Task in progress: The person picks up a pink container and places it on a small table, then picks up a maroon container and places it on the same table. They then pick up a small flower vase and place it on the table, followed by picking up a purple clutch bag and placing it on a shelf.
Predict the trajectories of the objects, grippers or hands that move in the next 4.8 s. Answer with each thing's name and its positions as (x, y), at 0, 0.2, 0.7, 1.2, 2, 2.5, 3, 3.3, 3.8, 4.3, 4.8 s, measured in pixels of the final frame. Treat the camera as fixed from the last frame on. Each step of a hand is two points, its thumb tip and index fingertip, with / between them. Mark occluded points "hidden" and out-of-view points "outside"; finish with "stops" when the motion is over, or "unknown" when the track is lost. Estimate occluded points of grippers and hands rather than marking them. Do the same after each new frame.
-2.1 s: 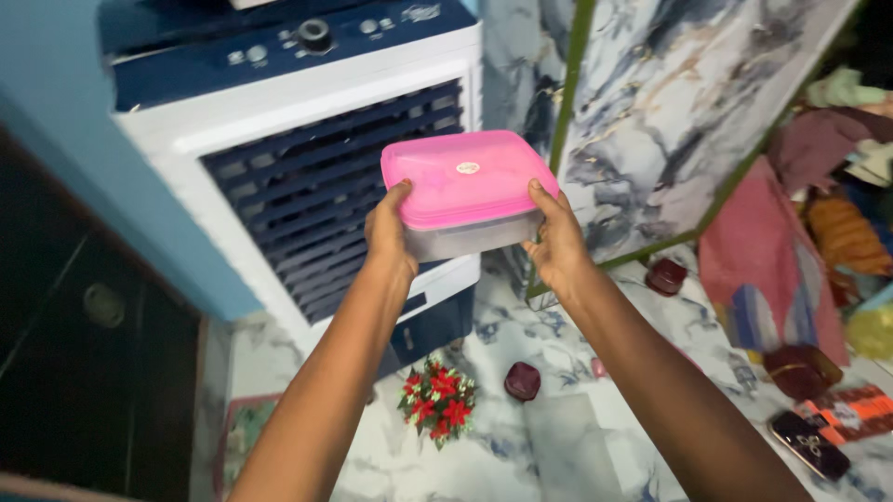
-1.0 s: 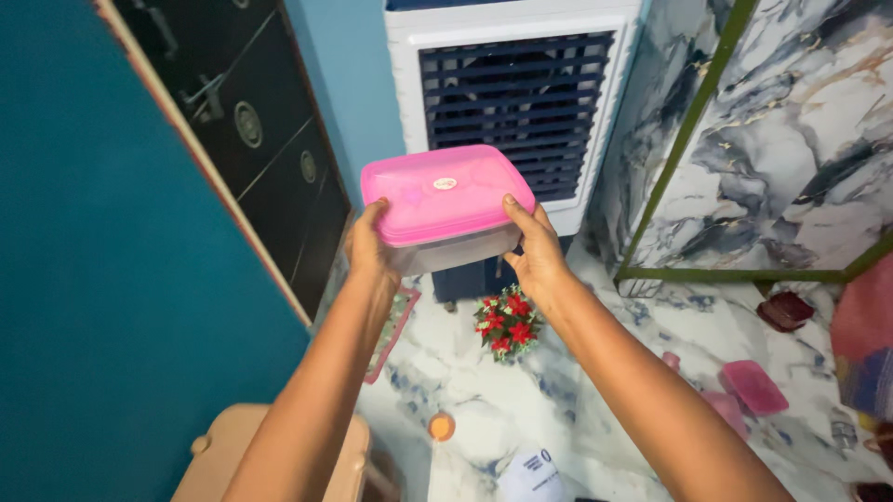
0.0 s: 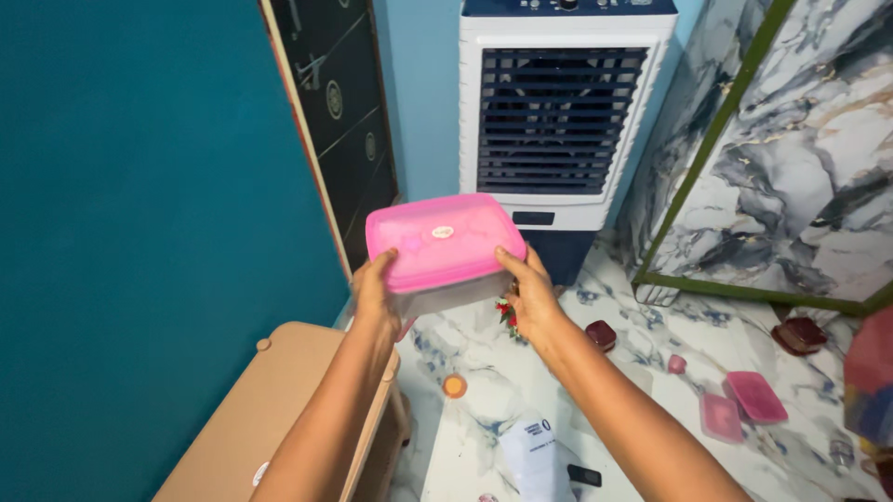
clear container with pink lid: (445, 251) (422, 273) (330, 322) (290, 353) (325, 371) (318, 377) (298, 360) stops
left hand: (394, 250)/(399, 244) (370, 274)/(374, 273) (288, 338)/(276, 334) (253, 364)/(251, 348) (293, 380)/(297, 358) (282, 394)/(276, 374) (308, 380)/(296, 349) (298, 383)/(284, 347) (330, 383)/(317, 333) (512, 482)/(512, 416) outside
right hand: (499, 250)/(502, 237) (477, 276)/(487, 260) (380, 336)/(400, 315) (332, 371)/(352, 351) (352, 409)/(368, 398) (339, 411)/(342, 405) (315, 400)/(325, 375) (302, 386)/(318, 359) (336, 387)/(360, 345) outside/(581, 458) outside

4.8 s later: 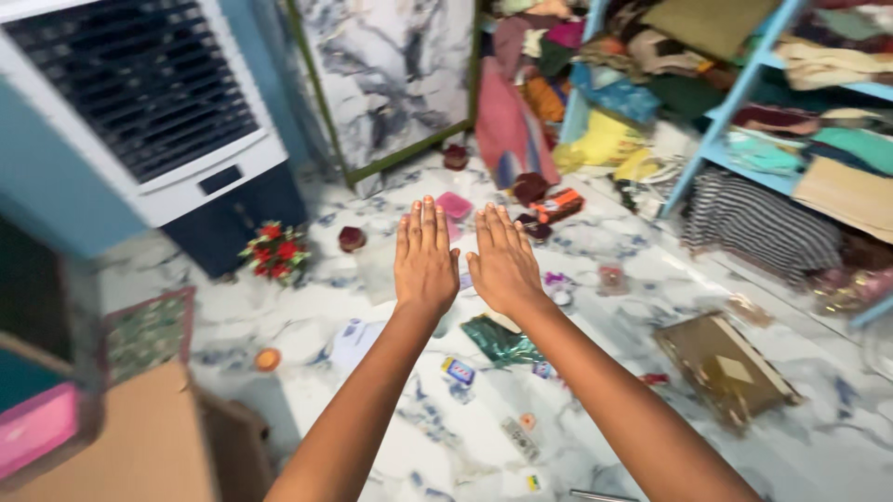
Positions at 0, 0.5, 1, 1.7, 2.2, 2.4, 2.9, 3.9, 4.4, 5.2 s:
left hand: (456, 249)/(435, 205) (552, 217)/(539, 173) (578, 170)/(567, 131) (646, 123)/(637, 86) (657, 93)/(649, 60) (651, 75)/(642, 44) (629, 34)/(619, 8) (585, 21)/(573, 0) (558, 55)/(544, 38) (524, 173)/(513, 165)
right hand: (469, 255)/(483, 211) (558, 230)/(574, 190) (593, 185)/(610, 148) (655, 135)/(671, 105) (663, 105)/(673, 76) (659, 86)/(667, 58) (644, 50)/(650, 25) (589, 30)/(590, 9) (561, 63)/(556, 49) (526, 182)/(526, 171)

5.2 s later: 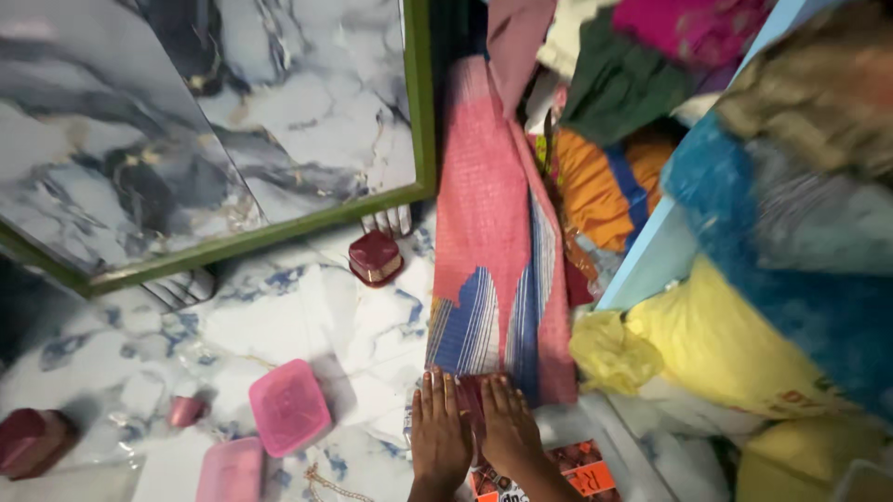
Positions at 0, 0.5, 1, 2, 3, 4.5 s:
maroon container with yellow handle: (472, 404) (485, 406) (432, 312) outside hidden hidden
left hand: (465, 415)/(444, 375) (457, 420)/(437, 395) (384, 316)/(354, 290) outside unknown
right hand: (478, 419)/(490, 379) (479, 425)/(524, 377) (465, 320)/(494, 299) unknown

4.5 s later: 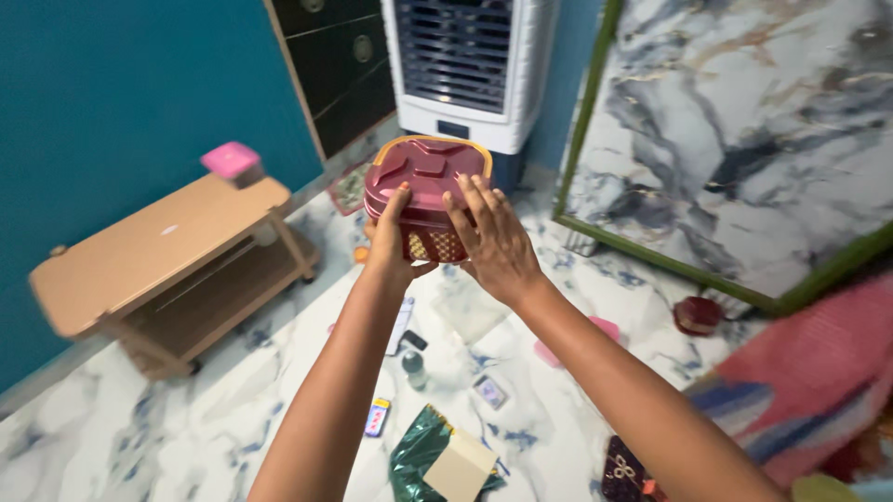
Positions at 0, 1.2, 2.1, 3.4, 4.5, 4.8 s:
maroon container with yellow handle: (426, 195) (82, 263) outside outside outside outside
left hand: (407, 188)/(387, 206) (111, 255)/(104, 287) (10, 202)/(19, 237) outside outside (4, 206)/(30, 214)
right hand: (456, 259)/(448, 192) (185, 277)/(139, 238) (79, 226)/(23, 185) outside (1, 179)/(15, 165) (79, 191)/(113, 189)

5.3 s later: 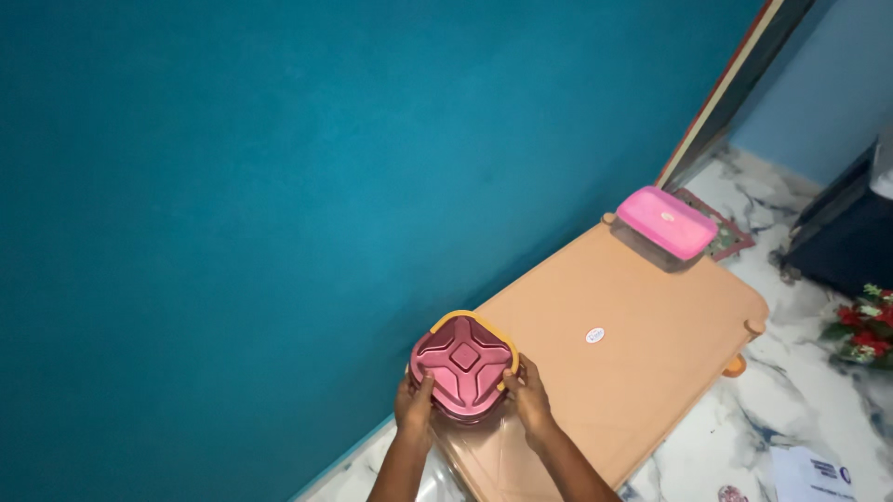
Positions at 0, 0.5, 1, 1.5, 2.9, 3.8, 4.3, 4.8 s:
maroon container with yellow handle: (465, 365) (467, 372) (466, 399) (466, 399) hidden hidden hidden hidden
left hand: (430, 370)/(421, 365) (428, 384)/(400, 373) (515, 321)/(507, 276) (601, 297)/(602, 237) outside unknown
right hand: (506, 370)/(513, 355) (499, 381)/(518, 357) (539, 330)/(553, 286) (616, 310)/(654, 253) unknown

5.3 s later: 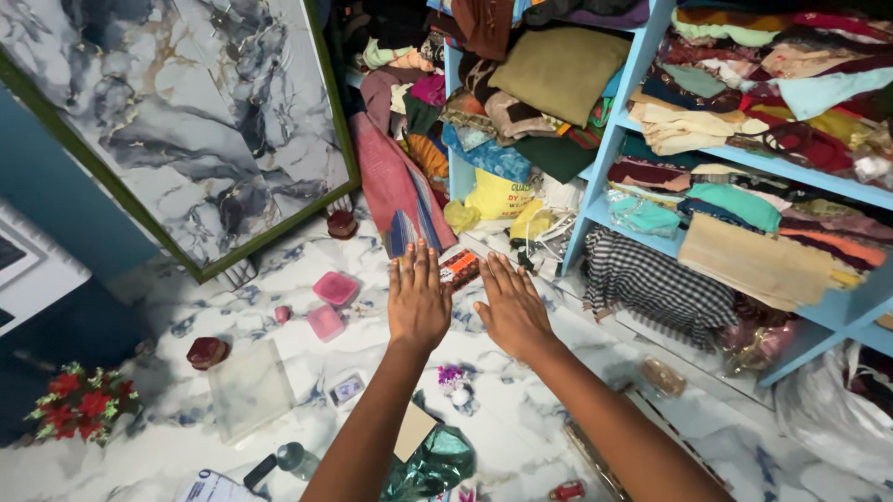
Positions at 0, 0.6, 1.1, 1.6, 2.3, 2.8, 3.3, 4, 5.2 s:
small white vase with purple flowers: (455, 388) (455, 388) (455, 388) (455, 388) (456, 335) (463, 297) (474, 214) (485, 131) (118, 302)
left hand: (448, 285)/(429, 249) (439, 275)/(424, 243) (450, 327)/(439, 304) (451, 384)/(433, 372) (449, 331)/(438, 323) (452, 287)/(442, 277) (464, 203)/(448, 192) (459, 125)/(448, 116) (82, 300)/(69, 285)
right hand: (477, 305)/(485, 261) (462, 290)/(469, 256) (467, 342)/(472, 319) (460, 388)/(467, 374) (471, 336)/(463, 334) (489, 304)/(470, 299) (509, 224)/(483, 220) (523, 152)/(490, 148) (191, 298)/(165, 293)

